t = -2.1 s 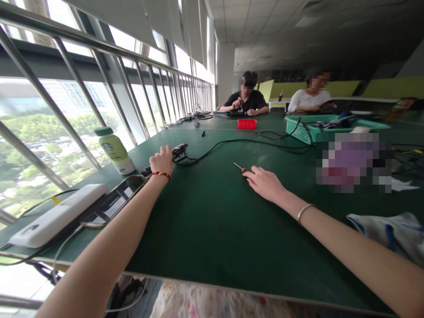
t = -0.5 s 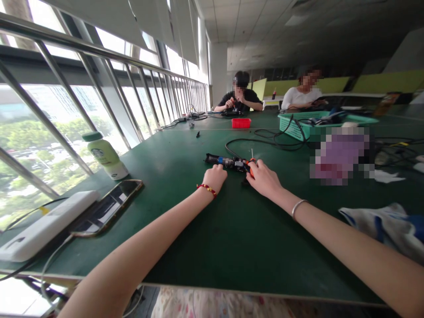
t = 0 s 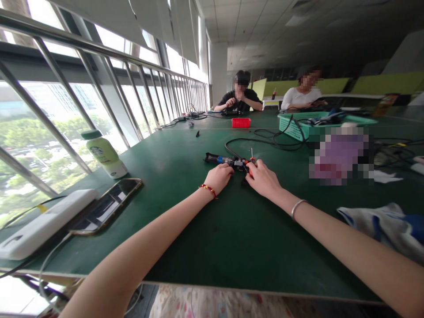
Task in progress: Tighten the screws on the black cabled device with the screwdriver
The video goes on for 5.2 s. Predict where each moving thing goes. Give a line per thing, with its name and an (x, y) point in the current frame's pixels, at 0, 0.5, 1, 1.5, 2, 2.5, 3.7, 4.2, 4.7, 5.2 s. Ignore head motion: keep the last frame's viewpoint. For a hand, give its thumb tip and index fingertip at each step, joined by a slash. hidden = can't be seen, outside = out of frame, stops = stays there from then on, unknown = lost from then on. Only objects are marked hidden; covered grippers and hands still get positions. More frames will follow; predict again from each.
orange-handled screwdriver: (252, 163) (249, 165) (244, 168) (244, 168) (244, 168) (244, 169) (241, 180) (251, 170) (251, 169) (249, 173)
left hand: (229, 174)/(233, 175) (228, 165)/(230, 164) (226, 163)/(228, 164) (227, 166)/(230, 165) (231, 168)/(232, 168) (230, 171)/(233, 168) (225, 171)/(220, 159) (225, 172)/(219, 164) (225, 173)/(219, 163) (220, 174)/(221, 163)
right hand: (248, 173)/(248, 167) (244, 178)/(243, 171) (236, 182)/(237, 174) (236, 182)/(237, 175) (236, 182)/(237, 175) (236, 180)/(238, 172) (236, 183)/(235, 186) (250, 169)/(248, 176) (248, 166)/(245, 173) (246, 173)/(247, 174)

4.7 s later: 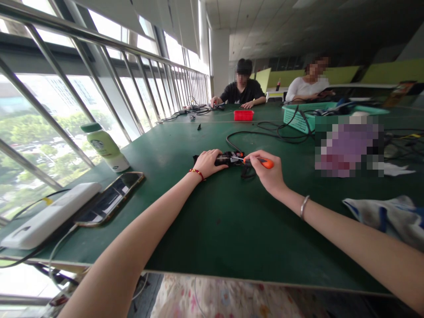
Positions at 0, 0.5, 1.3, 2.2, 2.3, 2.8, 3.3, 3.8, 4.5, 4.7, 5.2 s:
orange-handled screwdriver: (255, 161) (253, 165) (257, 164) (257, 159) (258, 160) (259, 155) (258, 158) (258, 157) (259, 156) (257, 155) (257, 152)
right hand: (252, 158)/(248, 165) (250, 165)/(251, 166) (254, 161)/(255, 165) (260, 152)/(258, 154) (261, 157)/(260, 148) (264, 151)/(262, 152) (258, 157)/(258, 154) (261, 154)/(260, 151) (261, 156)/(261, 142) (261, 156)/(259, 147) (263, 158)/(260, 142)

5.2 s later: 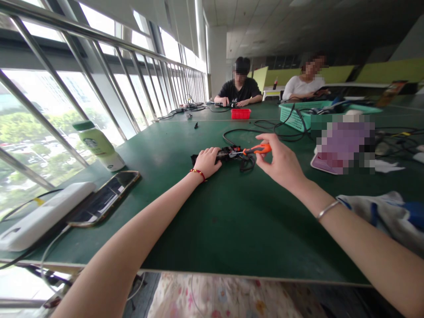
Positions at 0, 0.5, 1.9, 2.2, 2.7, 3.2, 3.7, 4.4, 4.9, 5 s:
orange-handled screwdriver: (252, 150) (251, 151) (252, 156) (253, 157) (253, 156) (254, 157) (252, 157) (253, 159) (253, 157) (252, 155)
right hand: (259, 155)/(255, 140) (257, 157)/(253, 145) (254, 153)/(252, 152) (256, 162)/(251, 148) (256, 161)/(253, 146) (256, 158)/(255, 146) (255, 160)/(254, 145) (256, 164)/(252, 148) (256, 156)/(256, 147) (255, 159)/(256, 142)

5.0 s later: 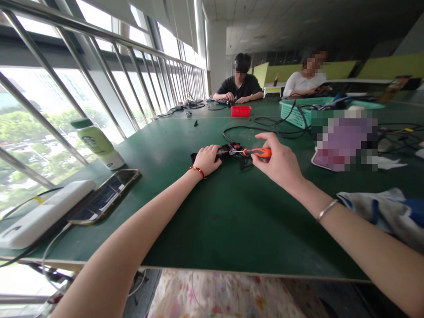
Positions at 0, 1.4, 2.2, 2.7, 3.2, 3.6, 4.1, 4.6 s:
right hand: (255, 156)/(256, 139) (255, 158)/(254, 142) (254, 153)/(253, 145) (253, 154)/(254, 142) (252, 158)/(251, 144) (253, 160)/(252, 145) (253, 159)/(251, 149) (252, 158)/(250, 151)

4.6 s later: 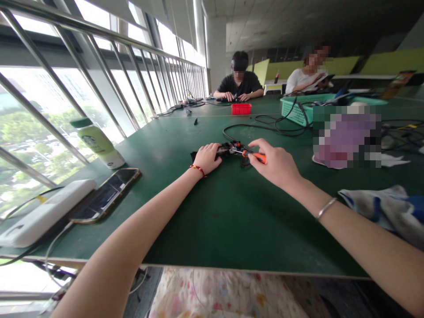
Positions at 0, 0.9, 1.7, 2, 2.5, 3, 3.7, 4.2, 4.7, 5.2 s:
orange-handled screwdriver: (251, 155) (250, 154) (250, 152) (251, 150) (252, 151) (252, 152) (258, 149) stops
right hand: (252, 156)/(250, 149) (253, 156)/(251, 142) (251, 152)/(254, 141) (253, 154)/(253, 138) (252, 152)/(255, 139) (251, 154)/(253, 146) (260, 149)/(260, 148) stops

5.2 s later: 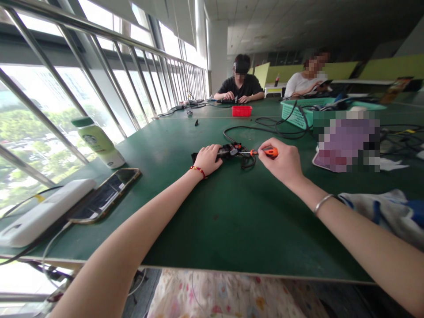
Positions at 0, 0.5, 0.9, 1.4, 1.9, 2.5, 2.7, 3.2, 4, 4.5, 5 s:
orange-handled screwdriver: (259, 152) (252, 160) (261, 160) (265, 158) (264, 158) (269, 146) (267, 147) (265, 149) stops
right hand: (261, 152)/(260, 152) (247, 162)/(251, 159) (258, 163)/(254, 164) (264, 159)/(258, 161) (262, 157)/(257, 160) (270, 144)/(275, 144) (279, 136)/(273, 147) (270, 143)/(271, 144) (264, 147)/(267, 141) (264, 149)/(265, 143) (264, 149)/(267, 137)

